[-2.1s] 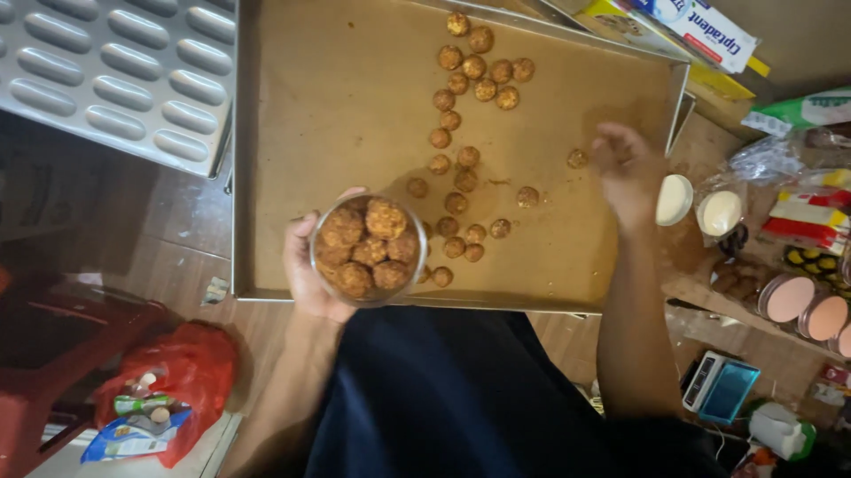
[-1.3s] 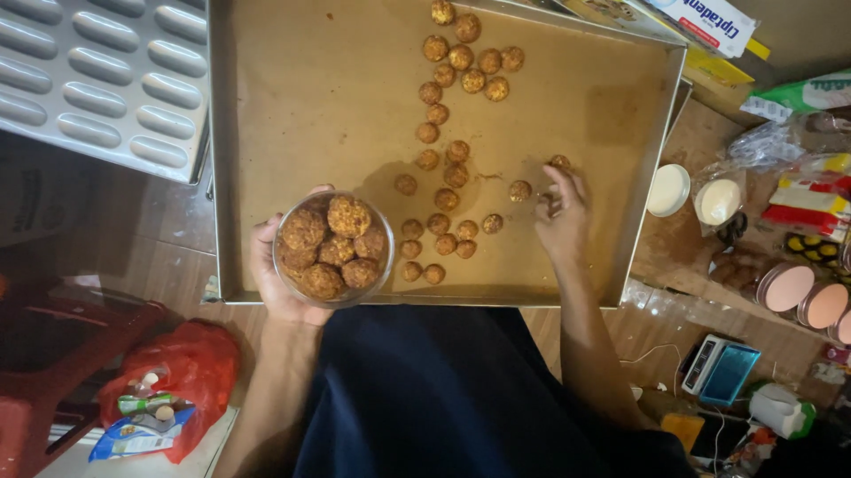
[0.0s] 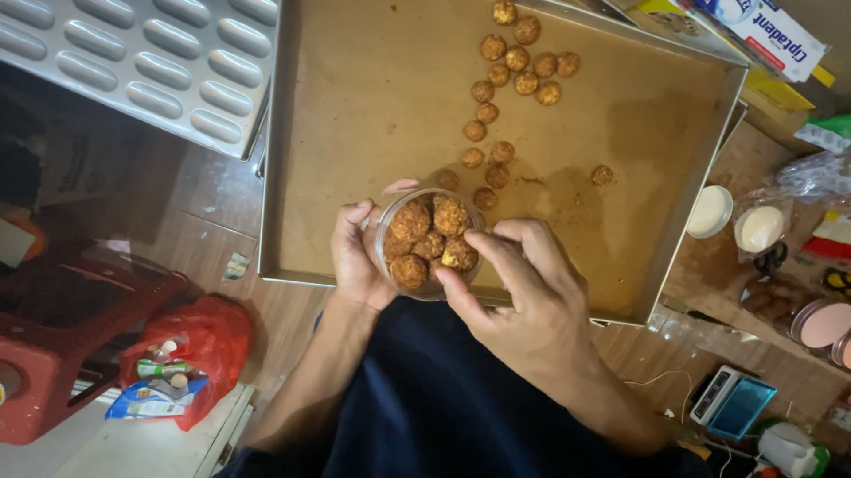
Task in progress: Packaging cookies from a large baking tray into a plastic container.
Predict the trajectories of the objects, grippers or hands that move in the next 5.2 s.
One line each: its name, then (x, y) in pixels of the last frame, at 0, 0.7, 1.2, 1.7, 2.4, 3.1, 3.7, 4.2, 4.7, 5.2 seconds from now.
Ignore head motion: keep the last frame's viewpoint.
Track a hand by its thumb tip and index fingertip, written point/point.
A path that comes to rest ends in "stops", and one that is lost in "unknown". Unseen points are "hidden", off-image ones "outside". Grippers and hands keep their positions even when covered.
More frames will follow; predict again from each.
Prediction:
clear round plastic container: (428, 243) (433, 243) (410, 237) (368, 224) (393, 232) (393, 230) (427, 239) (431, 251) stops
round golden cookie: (459, 254) (463, 258) (440, 250) (401, 237) (423, 245) (422, 242) (457, 255) hidden hidden hidden
round golden cookie: (527, 226) (527, 226) (527, 226) (527, 226) (522, 225) (515, 240) (544, 267) hidden hidden hidden
left hand: (365, 202)/(416, 182) (370, 201)/(422, 183) (349, 197)/(403, 179) (312, 191)/(364, 166) (334, 192)/(387, 173) (332, 191)/(386, 171) (364, 192)/(408, 184) (384, 204)/(436, 188) stops
right hand: (445, 274)/(472, 234) (455, 281)/(480, 237) (597, 197)/(601, 180) (524, 242)/(510, 210) (512, 239)/(521, 218) (512, 251)/(516, 234) (535, 278)/(556, 253) (450, 319)/(439, 289) (467, 302)/(439, 289) (472, 302)/(440, 293)

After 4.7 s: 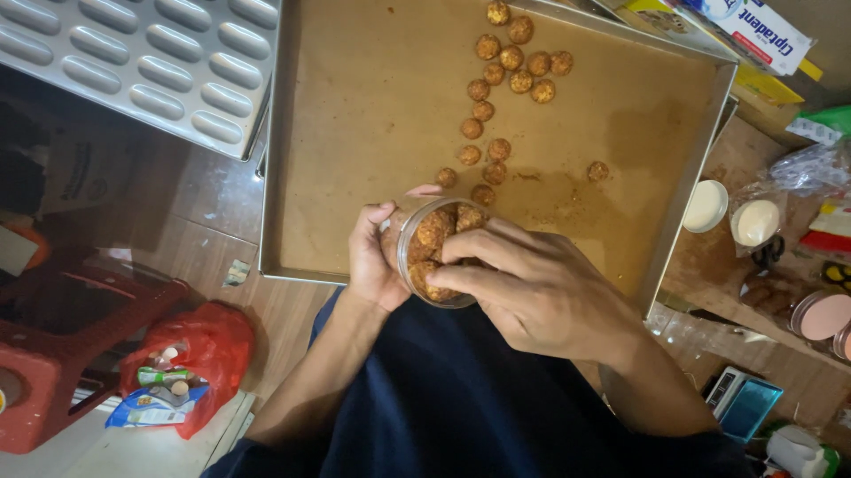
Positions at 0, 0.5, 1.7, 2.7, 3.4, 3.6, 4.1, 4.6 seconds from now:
clear round plastic container: (436, 248) (433, 251) (343, 215) (422, 238) (427, 259) (430, 263) (439, 254) (442, 255)
round golden cookie: hidden hidden (376, 222) (451, 251) (457, 276) (460, 283) (467, 272) (473, 277)
round golden cookie: hidden hidden (347, 246) (419, 271) (420, 292) (424, 297) (433, 287) (442, 289)
round golden cookie: hidden hidden (443, 262) hidden (550, 201) (553, 204) hidden hidden
left hand: (389, 201)/(439, 188) (388, 204)/(438, 188) (287, 191)/(328, 169) (356, 195)/(408, 175) (369, 204)/(420, 186) (373, 204)/(426, 188) (381, 201)/(433, 188) (386, 205)/(435, 191)
right hand: (468, 294)/(440, 281) (473, 295)/(441, 285) (440, 273)/(444, 257) (465, 259)/(473, 237) (543, 207)/(559, 196) (546, 211)/(564, 198) (556, 199)/(571, 180) (469, 261)/(476, 226)

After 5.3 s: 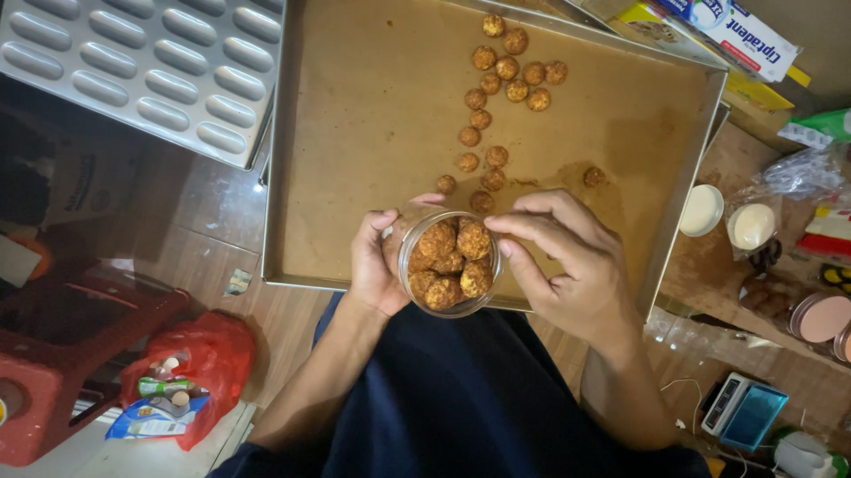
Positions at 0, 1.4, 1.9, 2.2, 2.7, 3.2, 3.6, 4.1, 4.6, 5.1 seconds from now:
clear round plastic container: (445, 260) (445, 257) (445, 259) (437, 261) (298, 225) (317, 225) (349, 231) (406, 242) (411, 247) (416, 246)
round golden cookie: (476, 278) hidden hidden hidden (333, 229) (349, 232) (380, 238) (401, 247) (424, 256) (449, 267)
round golden cookie: (443, 292) (447, 290) (443, 294) (435, 294) (304, 257) (321, 257) (349, 262) hidden hidden hidden
round golden cookie: (445, 185) (445, 185) (445, 185) (445, 185) (445, 185) (445, 185) (445, 198) (392, 263) (404, 268) (415, 272)
left hand: (392, 210)/(440, 197) (394, 209)/(442, 196) (395, 208)/(444, 196) (387, 211)/(437, 199) (241, 208)/(287, 179) (261, 206)/(300, 182) (286, 204)/(335, 181) (342, 205)/(389, 186) (358, 208)/(404, 192) (360, 208)/(406, 191)
right hand: (502, 240)/(495, 220) (470, 299)/(461, 271) (461, 308)/(441, 283) (467, 296)/(447, 277) (485, 191)/(479, 183) (448, 200)/(449, 175) (440, 210)/(442, 186) (416, 275)/(419, 262) (401, 280)/(404, 268) (396, 279)/(407, 240)

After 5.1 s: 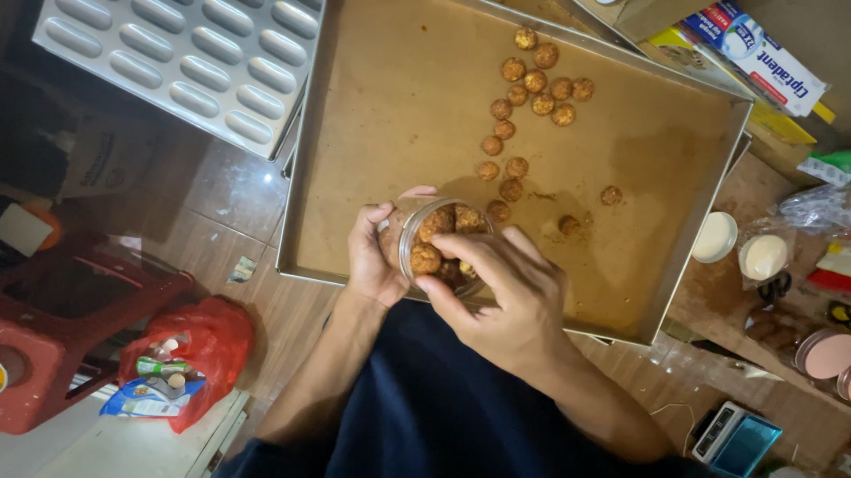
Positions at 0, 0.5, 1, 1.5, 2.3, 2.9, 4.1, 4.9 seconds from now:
clear round plastic container: (437, 244) (433, 256) (441, 259) (453, 257) (453, 259) (445, 253) (452, 256) (450, 260)
round golden cookie: (469, 267) (459, 271) (467, 274) (482, 276) (547, 272) (602, 256) stops
round golden cookie: hidden (424, 285) (432, 289) (448, 290) (446, 290) (436, 283) (442, 288) (480, 282)
round golden cookie: (448, 270) (575, 212) (546, 254) stops
left hand: (386, 202)/(432, 189) (382, 206)/(434, 192) (387, 205)/(437, 193) (399, 205)/(446, 193) (403, 207)/(452, 196) (395, 201)/(444, 191) (401, 204)/(449, 195) (399, 209)/(447, 199)
right hand: (424, 275)/(440, 237) (577, 231)/(593, 204) (551, 263)/(551, 245) (519, 297)/(533, 265) (541, 288)/(560, 256) (592, 252)/(618, 238) (466, 298)/(476, 277) (508, 307)/(480, 263)

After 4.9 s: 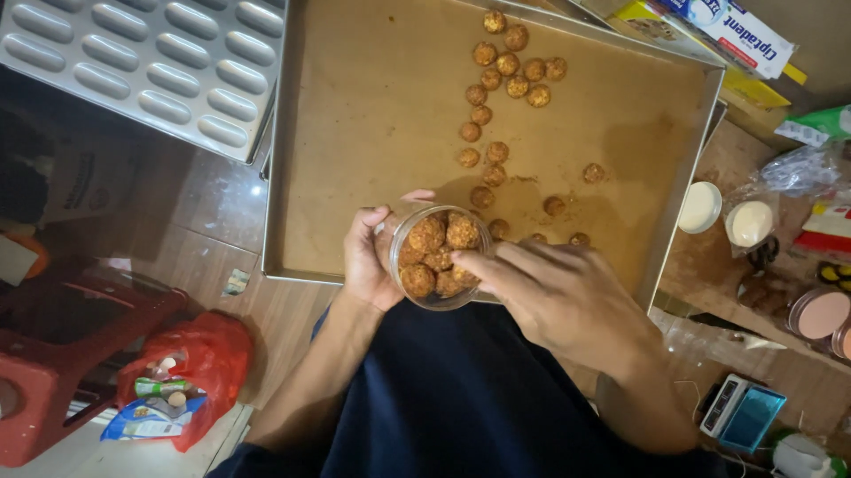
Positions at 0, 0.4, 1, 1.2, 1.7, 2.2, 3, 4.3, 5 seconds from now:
clear round plastic container: (437, 255) (442, 255) (447, 258) (449, 257) (424, 230) (337, 212) (369, 214) (403, 227) (450, 247)
round golden cookie: (465, 272) (473, 270) (484, 273) (488, 270) (455, 241) (373, 216) (402, 220) (436, 234) (479, 258)
round golden cookie: (502, 247) (502, 247) (502, 247) (502, 247) (502, 247) (502, 247) (502, 247) (502, 247) (518, 275)
left hand: (383, 207)/(430, 194) (389, 206)/(437, 195) (396, 209)/(446, 198) (398, 208)/(449, 198) (380, 190)/(434, 178) (288, 189)/(335, 165) (324, 184)/(375, 164) (357, 191)/(406, 173) (396, 198)/(443, 187)
right hand: (496, 296)/(463, 253) (478, 298)/(472, 263) (477, 294)/(490, 264) (481, 291)/(495, 255) (546, 234)/(552, 202) (543, 248)/(539, 239) (580, 256)/(596, 236) (498, 254)/(513, 242) (519, 291)/(538, 259)

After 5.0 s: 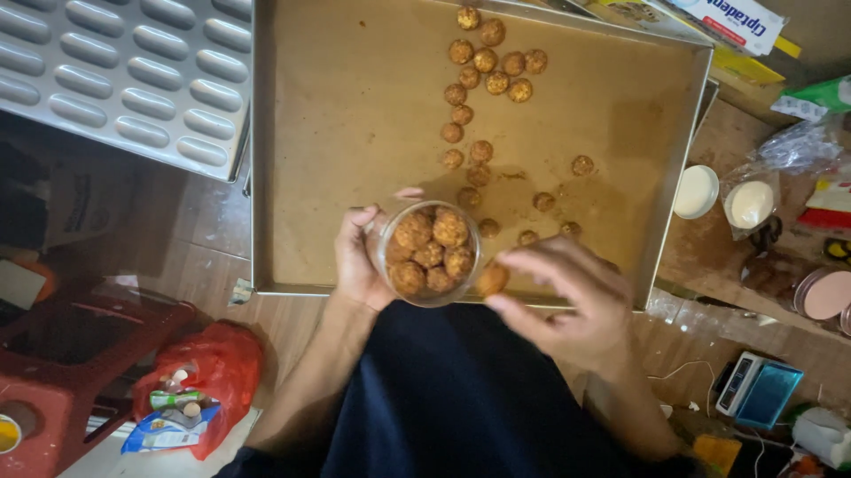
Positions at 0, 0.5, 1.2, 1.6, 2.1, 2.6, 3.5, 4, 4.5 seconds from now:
clear round plastic container: (427, 252) (435, 260) (397, 249) (305, 232) (307, 240) (327, 237) (381, 237) (386, 239) (388, 241)
round golden cookie: (457, 262) (445, 259) (428, 256) (341, 232) (342, 237) (360, 235) hidden hidden hidden
round golden cookie: (492, 279) (445, 298) (404, 283) (322, 264) (325, 269) (342, 266) hidden hidden hidden
round golden cookie: (452, 133) (452, 133) (452, 133) (452, 133) (452, 133) (453, 120) (341, 263) (369, 264) (367, 271)
left hand: (368, 206)/(417, 192) (383, 213)/(431, 199) (345, 211)/(397, 197) (252, 216)/(300, 185) (250, 219)/(296, 189) (271, 213)/(317, 185) (321, 207)/(368, 185) (327, 208)/(373, 187) (328, 209)/(374, 188)
right hand: (493, 296)/(508, 262) (457, 319)/(449, 279) (551, 197)/(545, 185) (504, 164)/(505, 149) (471, 148)/(451, 129) (478, 142)/(458, 117) (384, 281)/(375, 236) (374, 280)/(383, 248) (364, 280)/(375, 245)

